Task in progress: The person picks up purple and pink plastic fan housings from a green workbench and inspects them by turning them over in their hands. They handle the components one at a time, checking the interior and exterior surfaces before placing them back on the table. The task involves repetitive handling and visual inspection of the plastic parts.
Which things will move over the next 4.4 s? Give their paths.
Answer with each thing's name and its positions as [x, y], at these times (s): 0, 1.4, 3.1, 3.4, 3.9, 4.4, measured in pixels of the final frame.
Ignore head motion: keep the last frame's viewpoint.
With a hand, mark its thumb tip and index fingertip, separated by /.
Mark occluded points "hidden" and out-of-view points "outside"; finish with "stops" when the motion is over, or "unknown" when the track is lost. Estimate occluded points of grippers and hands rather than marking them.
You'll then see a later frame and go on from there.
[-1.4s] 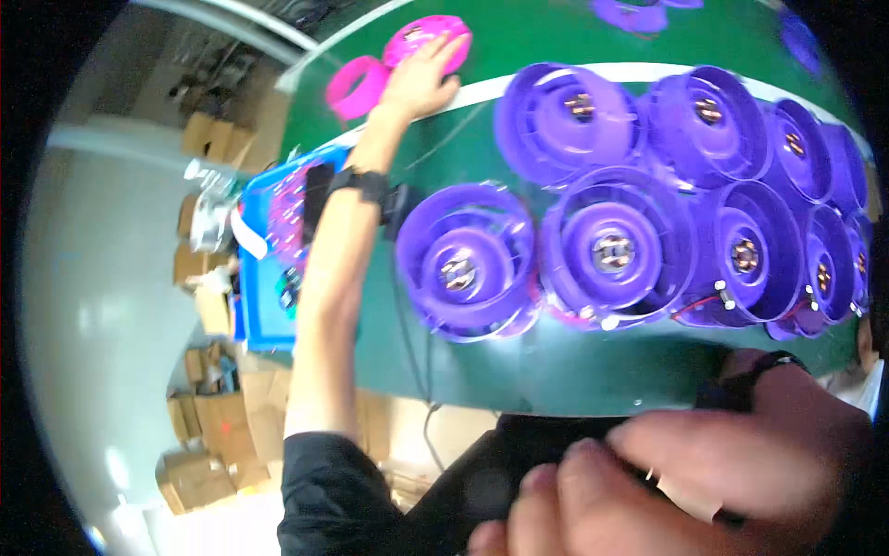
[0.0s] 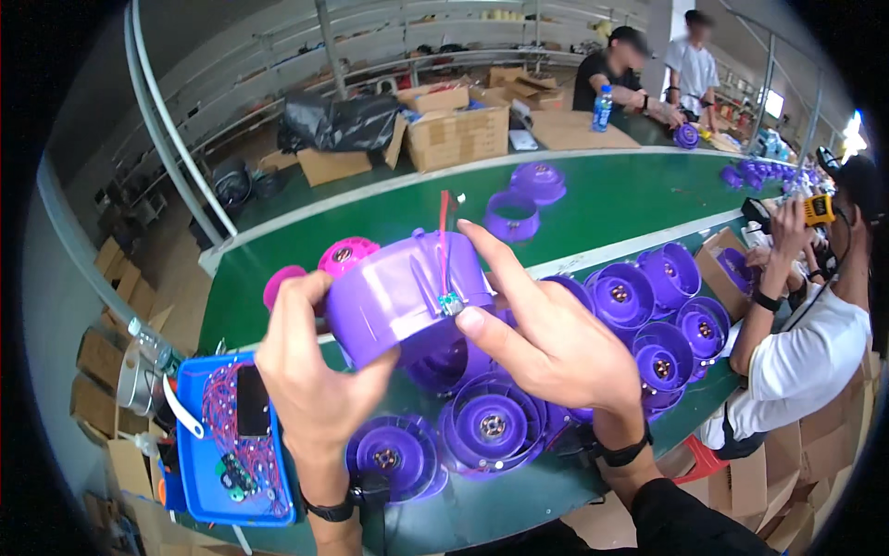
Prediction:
purple ring with wires: [408, 297] [405, 297] [412, 296] [426, 303] [418, 297] [454, 296]
left hand: [377, 328]/[331, 282] [279, 350]/[243, 242] [393, 382]/[320, 232] [313, 304]/[308, 234] [326, 348]/[270, 253] [388, 337]/[307, 245]
right hand: [457, 335]/[476, 241] [437, 406]/[477, 193] [454, 395]/[513, 162] [460, 413]/[504, 158] [467, 344]/[481, 188] [495, 353]/[518, 170]

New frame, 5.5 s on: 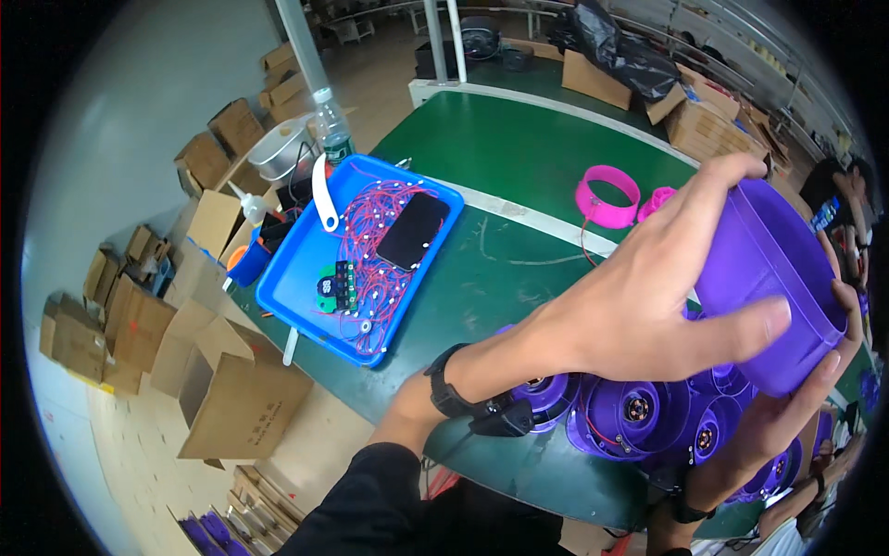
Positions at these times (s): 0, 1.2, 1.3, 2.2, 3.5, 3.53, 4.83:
purple ring with wires: [771, 285] [787, 279] [788, 278] [794, 282] [570, 162] [556, 162] [536, 169]
purple fan housing with motor: [539, 393] [539, 393] [539, 393] [539, 393] [539, 393] [539, 393] [587, 244]
left hand: [771, 339]/[746, 170] [771, 293]/[709, 138] [757, 283]/[709, 141] [695, 409]/[770, 155] [526, 129]/[522, 150] [520, 136]/[513, 156] [558, 258]/[563, 182]
right hand: [841, 355]/[842, 271] [844, 349]/[825, 251] [842, 346]/[820, 249] [836, 318]/[818, 247] [740, 322]/[785, 242] [741, 323]/[783, 242] [794, 359]/[804, 290]

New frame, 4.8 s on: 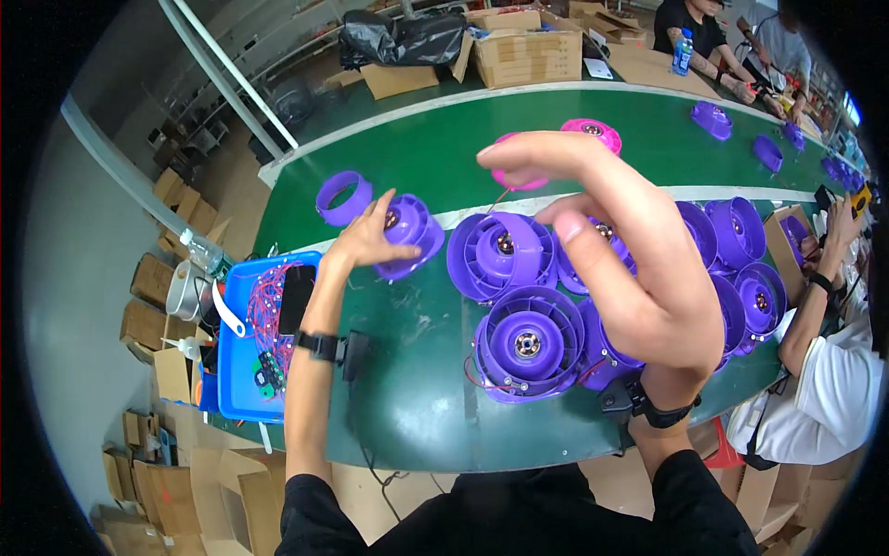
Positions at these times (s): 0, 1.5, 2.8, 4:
purple fan housing with motor: [406, 235] [389, 192] stops
purple ring with wires: [497, 254] [497, 254] [486, 257] [359, 223]
purple fan housing with motor: [499, 253] [499, 253] [482, 265] [381, 276]
left hand: [416, 253]/[390, 189] [305, 306]/[289, 268] [454, 241]/[468, 217] [345, 191]/[344, 195]
right hand: [584, 217]/[512, 148] [543, 273]/[504, 191] [558, 356]/[501, 292] [540, 346]/[492, 292]

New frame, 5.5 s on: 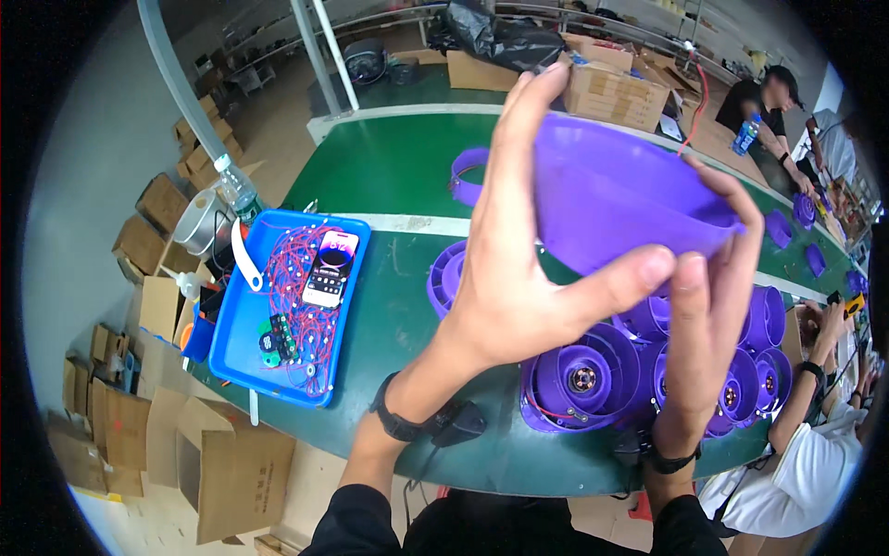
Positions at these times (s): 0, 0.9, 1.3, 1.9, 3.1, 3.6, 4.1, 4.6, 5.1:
purple ring with wires: [625, 202] [662, 226] [590, 202] [602, 223] [405, 180] [399, 169] stops
purple fan housing with motor: [450, 278] [450, 278] [450, 278] [450, 278] [450, 278] [535, 280] [474, 201] [442, 162] [442, 162]
left hand: [652, 260]/[537, 81] [595, 298]/[572, 111] [491, 159]/[492, 108] [484, 186]/[495, 144] [408, 195]/[382, 183] [461, 256]/[470, 235] [432, 196]/[417, 188] [406, 185]/[391, 179] [569, 328]/[580, 305]
right hand: [697, 258]/[711, 168] [723, 228]/[696, 163] [701, 265]/[681, 161] [581, 334]/[669, 151] [554, 416]/[543, 375] [547, 413]/[531, 374] [553, 411]/[535, 372] [558, 407]/[539, 367] [634, 366]/[621, 316]

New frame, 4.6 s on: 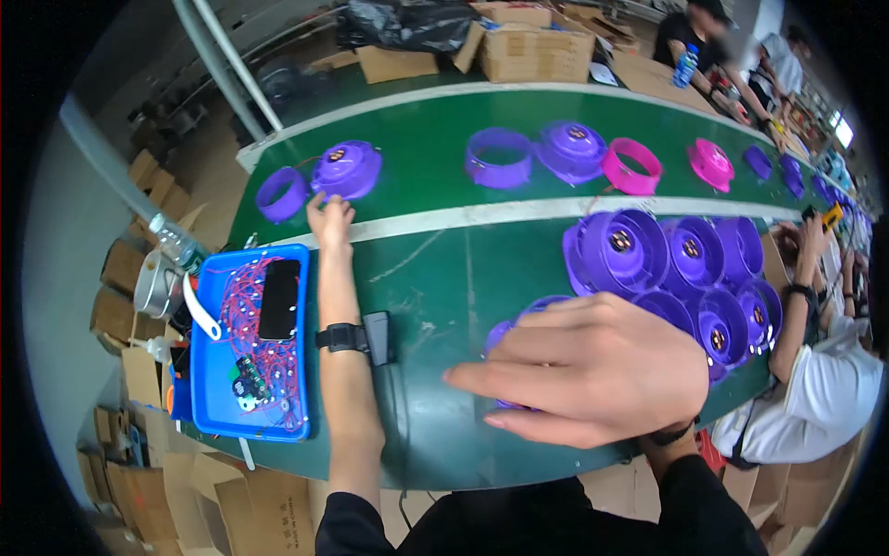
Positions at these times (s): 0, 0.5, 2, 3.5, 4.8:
purple ring with wires: [528, 334] [573, 351] [641, 67] [560, 151] [459, 104]
left hand: [350, 192]/[335, 189] [531, 307]/[540, 280] [573, 251]/[419, 83] [507, 214]/[446, 67] [478, 175]/[399, 69]
right hand: [517, 404]/[486, 366] [594, 348]/[564, 297] [547, 272]/[621, 86] [627, 94]/[620, 28] [515, 175]/[596, 48]

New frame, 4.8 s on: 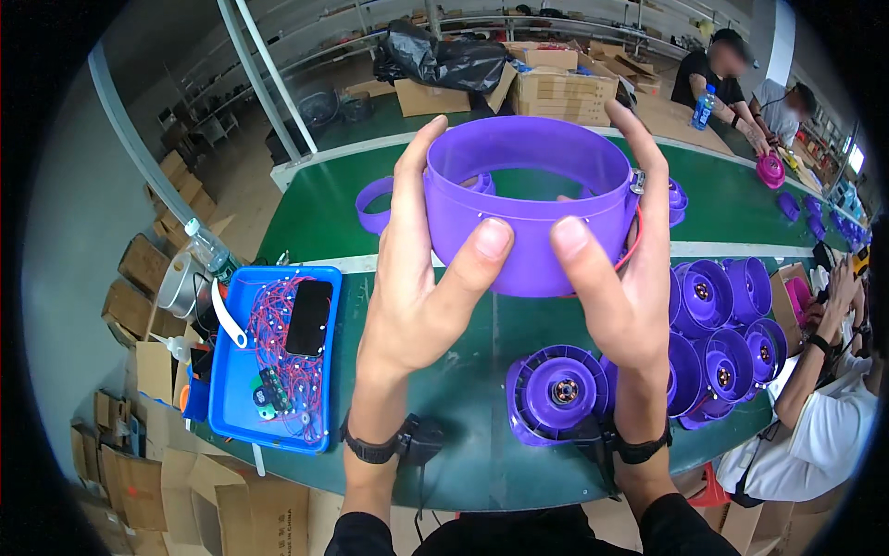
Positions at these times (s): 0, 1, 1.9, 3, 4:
purple ring with wires: [531, 206] [405, 263] [450, 281] [483, 262] [437, 187]
left hand: [512, 231]/[439, 123] [490, 220]/[437, 136] [474, 198]/[457, 142] [542, 269]/[493, 177] [454, 210]/[421, 198]
right hand: [542, 232]/[610, 111] [541, 224]/[581, 127] [581, 196]/[587, 132] [659, 155]/[617, 118] [632, 174]/[642, 114]

